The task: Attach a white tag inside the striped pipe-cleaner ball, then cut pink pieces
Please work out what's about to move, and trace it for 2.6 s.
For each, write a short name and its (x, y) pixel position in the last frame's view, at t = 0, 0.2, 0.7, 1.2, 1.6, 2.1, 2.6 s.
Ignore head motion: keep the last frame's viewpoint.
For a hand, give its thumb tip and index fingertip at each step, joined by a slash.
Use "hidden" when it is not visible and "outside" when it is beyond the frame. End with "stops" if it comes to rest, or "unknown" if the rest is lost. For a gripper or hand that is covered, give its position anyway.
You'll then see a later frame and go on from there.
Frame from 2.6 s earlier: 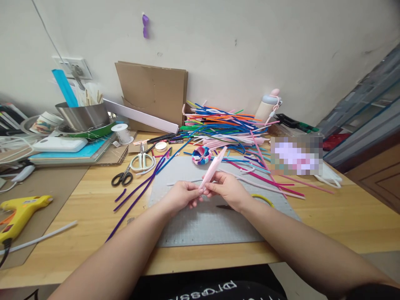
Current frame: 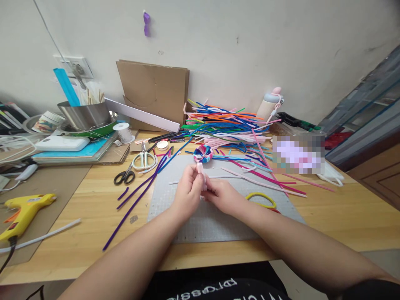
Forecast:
bunch of pale pink pipe cleaner pieces: (201, 174) (202, 173) (224, 168) (214, 171) (207, 192) (204, 193) (206, 191)
left hand: (203, 173)/(203, 175) (205, 173)/(204, 177) (211, 181)/(209, 181) (200, 180)/(197, 185) (193, 196)/(189, 201) (188, 191)/(186, 189) (193, 193)/(193, 194)
right hand: (203, 194)/(197, 194) (203, 195)/(200, 197) (209, 176)/(205, 178) (217, 167)/(215, 165) (223, 189)/(222, 187) (220, 188)/(219, 190) (219, 190)/(220, 190)

